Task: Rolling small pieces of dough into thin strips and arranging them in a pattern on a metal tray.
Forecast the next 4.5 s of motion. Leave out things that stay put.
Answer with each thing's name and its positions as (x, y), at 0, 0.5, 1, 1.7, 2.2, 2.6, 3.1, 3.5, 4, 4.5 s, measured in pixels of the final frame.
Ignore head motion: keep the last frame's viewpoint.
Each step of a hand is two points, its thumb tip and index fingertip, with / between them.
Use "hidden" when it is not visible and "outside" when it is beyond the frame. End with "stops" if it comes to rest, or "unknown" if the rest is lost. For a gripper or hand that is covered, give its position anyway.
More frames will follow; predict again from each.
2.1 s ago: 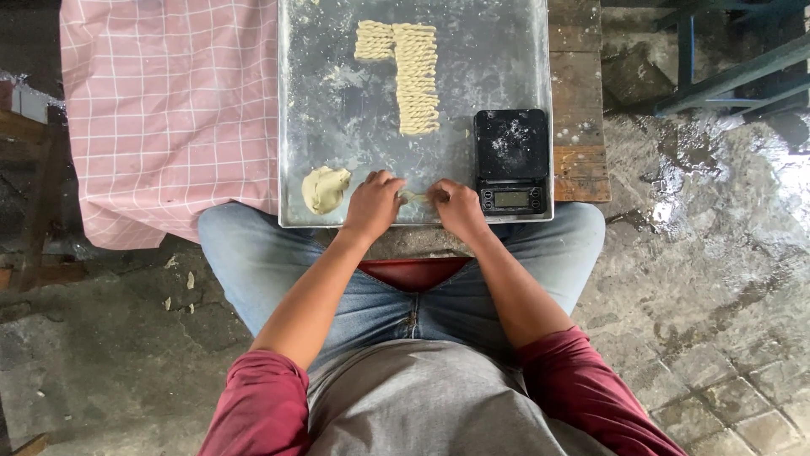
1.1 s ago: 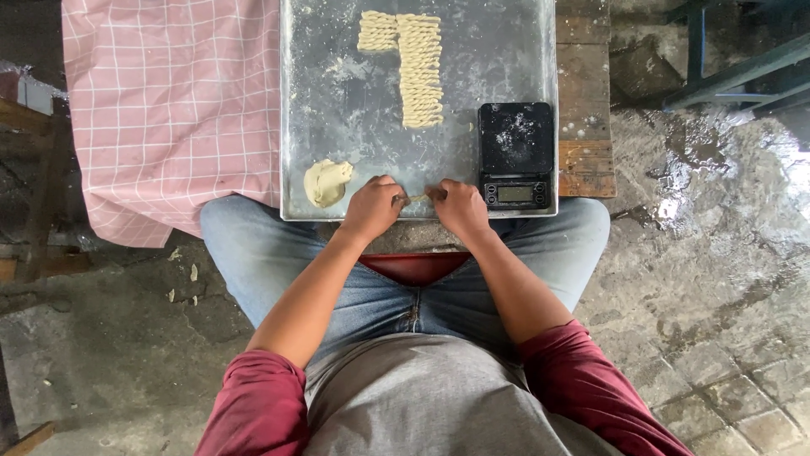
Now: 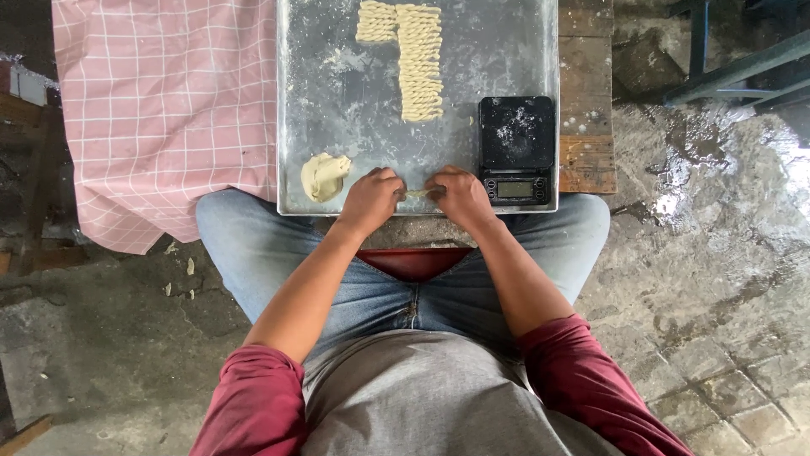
twisted dough strip: (416, 193) (414, 192) (415, 193) (405, 126) (378, 47) stops
large dough lump: (324, 176) (324, 176) (324, 176) (324, 176) (324, 176) (324, 176) (324, 176) (339, 168) stops
left hand: (398, 193)/(400, 192) (394, 197)/(397, 194) (394, 195)/(394, 199) (380, 128)/(383, 133) (362, 51)/(364, 54) (358, 47)/(360, 45) (349, 110)/(348, 102) (354, 180)/(336, 154) (345, 170)/(337, 161) (343, 169)/(337, 163)
right hand: (429, 195)/(426, 190) (434, 187)/(431, 185) (430, 194)/(426, 188) (422, 128)/(425, 126) (396, 47)/(399, 47) (399, 46)/(399, 43) (404, 89)/(401, 91) (408, 199)/(401, 194) (409, 196)/(403, 193) (406, 199)/(406, 199)

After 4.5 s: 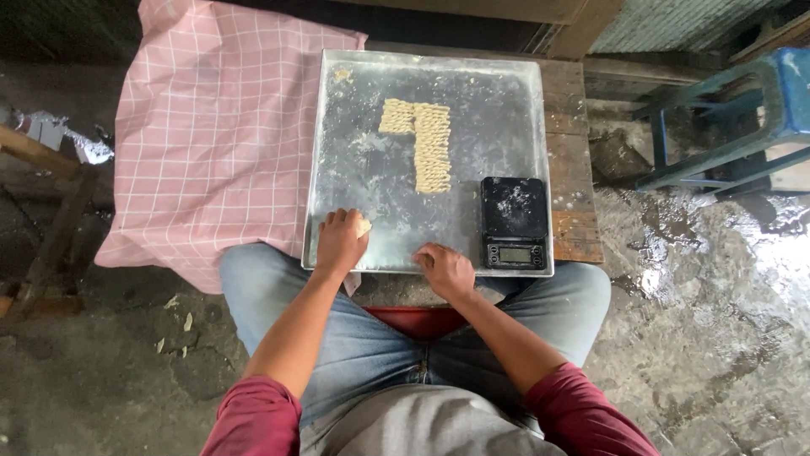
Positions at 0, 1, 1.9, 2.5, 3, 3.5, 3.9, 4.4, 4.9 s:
large dough lump: (361, 227) (349, 240) (343, 234) (347, 232) (347, 233) (348, 237) stops
small dough piece: hidden hidden hidden hidden (374, 244) (442, 249) (440, 250) (365, 239) (370, 240)
left hand: (362, 229)/(357, 223) (362, 251)/(347, 215) (356, 237)/(339, 225) (348, 241)/(342, 236) (353, 239)/(343, 231) (342, 227)/(344, 221) (340, 224)/(349, 225) (352, 250)/(349, 231) (350, 250)/(351, 230)
right hand: (419, 258)/(418, 258) (420, 257)/(419, 253) (419, 254)/(418, 251) (349, 237)/(352, 223) (368, 248)/(368, 243) (448, 244)/(444, 242) (450, 243)/(442, 242) (355, 245)/(358, 230) (365, 243)/(364, 234)

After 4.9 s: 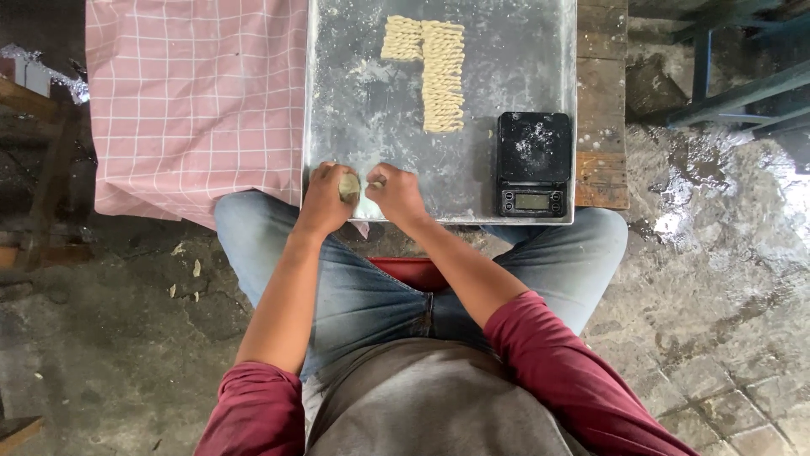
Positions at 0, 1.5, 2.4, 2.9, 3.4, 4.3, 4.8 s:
small dough piece: (375, 186) (535, 158) (557, 154) (554, 158) (559, 151) (554, 148) (514, 160)
left hand: (353, 197)/(353, 175) (356, 176)/(352, 178) (356, 180)/(351, 179) (352, 181)/(350, 178) stops
right hand: (369, 189)/(368, 180) (530, 157)/(540, 155) (549, 153)/(560, 140) (572, 154)/(556, 151) (565, 157)/(564, 138) (557, 158)/(556, 147) (518, 162)/(514, 155)

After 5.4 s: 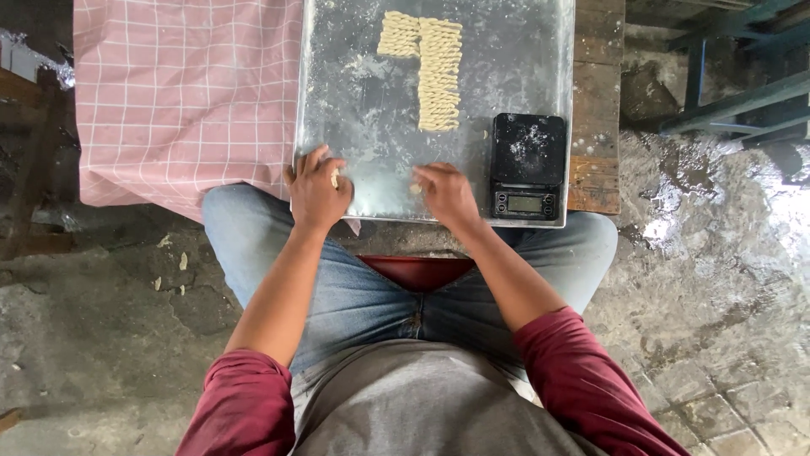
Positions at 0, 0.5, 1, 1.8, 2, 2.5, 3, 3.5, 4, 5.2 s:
small dough piece: (415, 189) hidden hidden hidden hidden hidden (388, 152) hidden hidden hidden
left hand: (340, 177)/(342, 167) (337, 153)/(308, 127) (337, 160)/(315, 134) stops
right hand: (416, 177)/(411, 171) (382, 186)/(384, 151) (352, 152)/(351, 115) (377, 192)/(371, 157) (368, 184)/(368, 143) (378, 197)/(378, 156) (366, 100)/(374, 56) (335, 127)/(342, 79) (346, 148)/(359, 99) (357, 182)/(369, 135)

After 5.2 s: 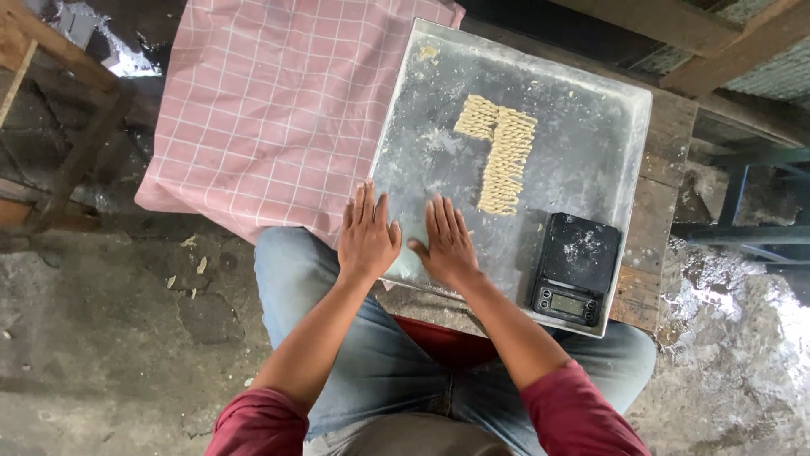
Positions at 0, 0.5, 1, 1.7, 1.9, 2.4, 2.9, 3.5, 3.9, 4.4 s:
small dough piece: hidden (470, 238) (458, 223) (441, 201) (440, 203) (440, 208) (443, 210) hidden hidden hidden
left hand: (394, 224)/(385, 195) (394, 223)/(385, 196) (397, 220)/(386, 195) (407, 219)/(403, 188) (439, 238)/(432, 194) (425, 245)/(435, 212) (428, 248)/(435, 225) (437, 253)/(439, 217) (439, 256)/(441, 222) (439, 248)/(445, 215)
right hand: (405, 245)/(427, 203) (409, 255)/(428, 214) (399, 195)/(408, 158) (464, 147)/(467, 121) (437, 221)/(437, 192) (443, 242)/(442, 212) (454, 242)/(452, 213) (443, 248)/(444, 215) (445, 249)/(452, 218) (450, 244)/(458, 214)

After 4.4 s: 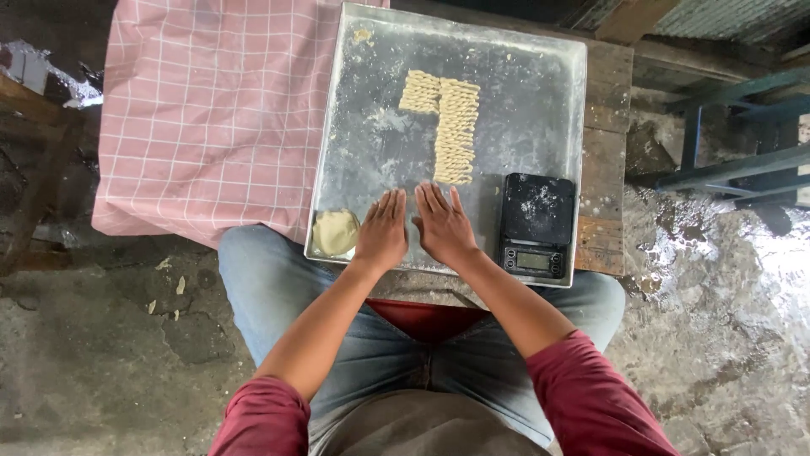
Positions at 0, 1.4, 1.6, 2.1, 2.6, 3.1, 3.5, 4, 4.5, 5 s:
small dough piece: hidden hidden (418, 204) (421, 203) (418, 204) (421, 208) (424, 211) (427, 215) (431, 218) (435, 223)
left hand: (402, 226)/(404, 192) (406, 235)/(405, 195) (408, 241)/(408, 201) (410, 237)/(408, 197) (404, 233)/(403, 198) (420, 232)/(418, 202) (423, 241)/(416, 214) (423, 243)/(417, 215) (428, 251)/(418, 222) (430, 258)/(418, 227)
right hand: (414, 220)/(417, 190) (418, 226)/(421, 196) (422, 234)/(426, 204) (427, 228)/(430, 196) (430, 226)/(432, 198) (424, 226)/(423, 197) (430, 241)/(430, 213) (436, 233)/(437, 207) (439, 241)/(442, 213) (442, 249)/(450, 219)

